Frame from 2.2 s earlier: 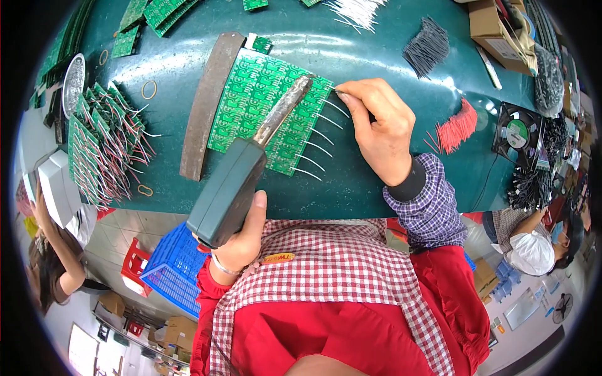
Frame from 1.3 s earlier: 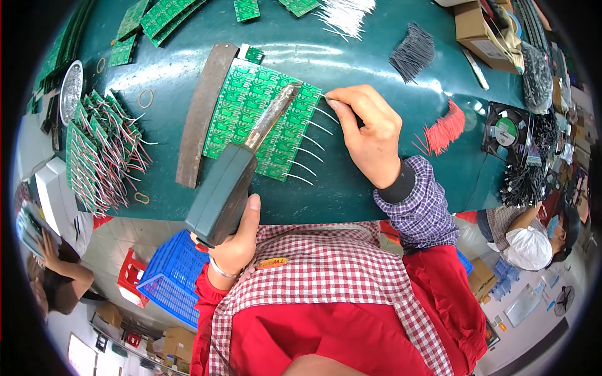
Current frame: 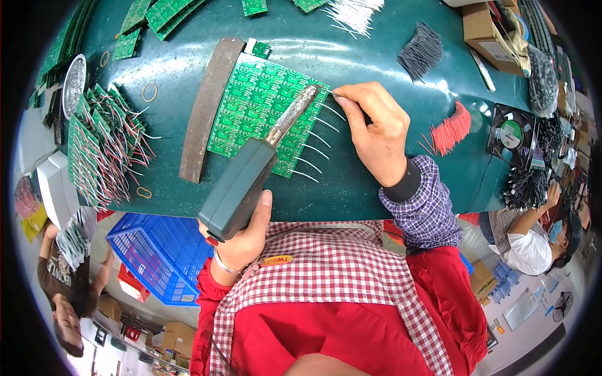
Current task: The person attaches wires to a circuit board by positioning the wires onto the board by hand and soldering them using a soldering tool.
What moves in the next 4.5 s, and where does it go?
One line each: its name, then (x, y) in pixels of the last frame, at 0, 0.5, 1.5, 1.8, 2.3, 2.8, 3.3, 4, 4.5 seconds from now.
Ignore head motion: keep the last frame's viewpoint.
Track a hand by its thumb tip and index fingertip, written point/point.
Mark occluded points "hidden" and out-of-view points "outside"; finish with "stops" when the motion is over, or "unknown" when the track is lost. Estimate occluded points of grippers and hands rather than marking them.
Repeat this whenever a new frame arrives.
dark green soldering gun: (251, 170) (247, 171) (233, 170) (234, 171) (238, 173) (251, 173) (254, 172) (245, 174) (243, 178)
left hand: (264, 195)/(254, 184) (262, 197)/(247, 178) (250, 194)/(234, 174) (250, 193)/(234, 173) (252, 200)/(238, 176) (264, 200)/(256, 188) (267, 201)/(254, 184) (258, 199)/(248, 178) (254, 202)/(241, 179)
right hand: (342, 99)/(342, 94) (342, 100)/(342, 94) (373, 88)/(377, 82) (381, 83)/(384, 78) (341, 102)/(341, 94) (341, 104)/(339, 95) (340, 104)/(339, 96) stops

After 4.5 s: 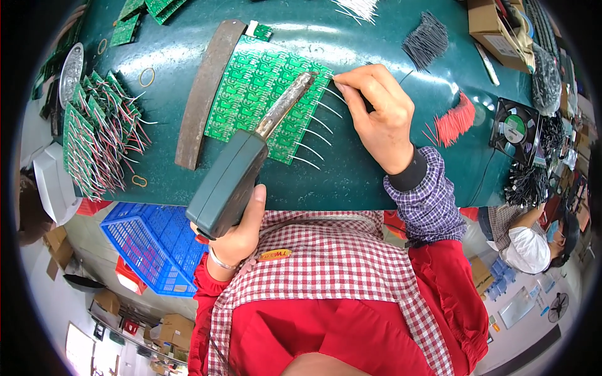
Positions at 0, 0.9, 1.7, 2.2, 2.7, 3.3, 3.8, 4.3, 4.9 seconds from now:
dark green soldering gun: (241, 164) (245, 172) (240, 173) (245, 172) (227, 176) (35, 220) (64, 186) (172, 173) (182, 175)
short black wire: hidden (326, 89) (326, 89) (325, 88) (327, 87) (337, 92) (327, 89) (337, 95) (337, 95)
left hand: (252, 190)/(238, 166) (259, 196)/(248, 183) (252, 197)/(243, 179) (254, 196)/(243, 179) (244, 196)/(230, 177) (60, 184)/(38, 190) (105, 189)/(78, 169) (208, 193)/(171, 166) (220, 196)/(194, 171)
right hand: (342, 86)/(343, 81) (336, 97)/(339, 95) (335, 97)/(338, 93) (334, 97)/(337, 94) (336, 96)/(339, 93) (345, 99)/(346, 96) (337, 97)/(340, 93) (376, 70)/(383, 64) (382, 76)/(389, 72)

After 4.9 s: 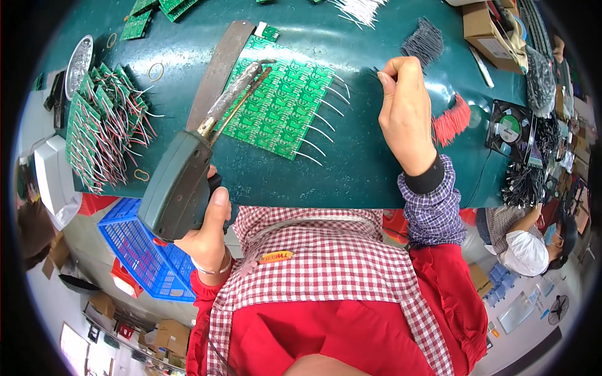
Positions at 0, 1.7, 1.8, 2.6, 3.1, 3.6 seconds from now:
dark green soldering gun: (185, 167) (247, 182) (245, 184) (247, 182) (241, 186) (240, 186)
short black wire: (377, 70) hidden hidden hidden hidden (322, 101)
left hand: (223, 190)/(198, 165) (261, 207)/(249, 193) (258, 208)/(247, 191) (262, 205)/(251, 192) stops

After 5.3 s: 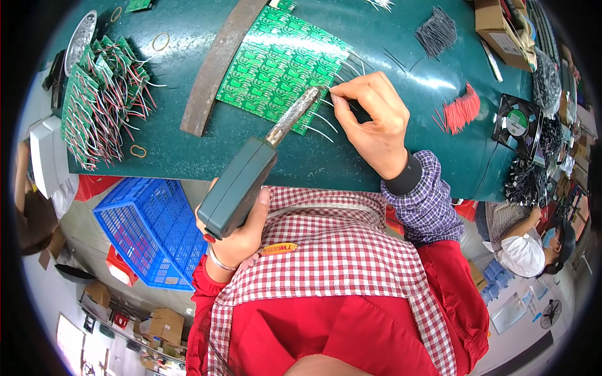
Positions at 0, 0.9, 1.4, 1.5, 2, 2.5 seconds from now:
dark green soldering gun: (250, 169) (217, 163) (220, 166) (219, 168) stops
short black wire: hidden (319, 92) (338, 95) stops
left hand: (264, 195)/(252, 180) (234, 181)/(223, 163) (237, 183)/(222, 165) (236, 184)/(221, 164) (242, 190)/(226, 168) (241, 192)/(225, 170)

